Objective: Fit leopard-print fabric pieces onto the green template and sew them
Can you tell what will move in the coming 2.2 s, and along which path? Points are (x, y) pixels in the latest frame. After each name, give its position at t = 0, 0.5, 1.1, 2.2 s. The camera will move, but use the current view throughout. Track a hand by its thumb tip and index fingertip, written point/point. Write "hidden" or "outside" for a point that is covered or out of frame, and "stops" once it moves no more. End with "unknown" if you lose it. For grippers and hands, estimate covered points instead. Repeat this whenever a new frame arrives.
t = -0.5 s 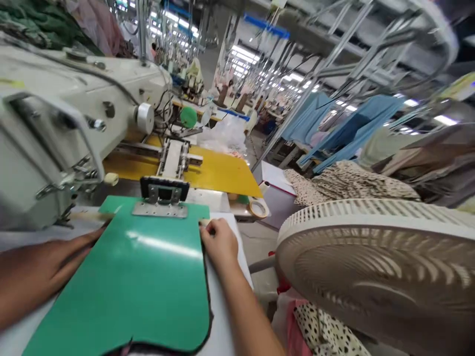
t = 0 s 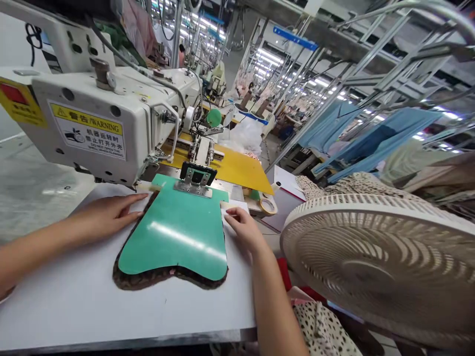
left hand: (138, 200)/(143, 194) (100, 299)/(124, 277) (105, 297)/(123, 282) (99, 304)/(124, 282)
right hand: (226, 216)/(227, 216) (227, 295)/(219, 282) (227, 292)/(219, 283) (174, 299)/(167, 274)

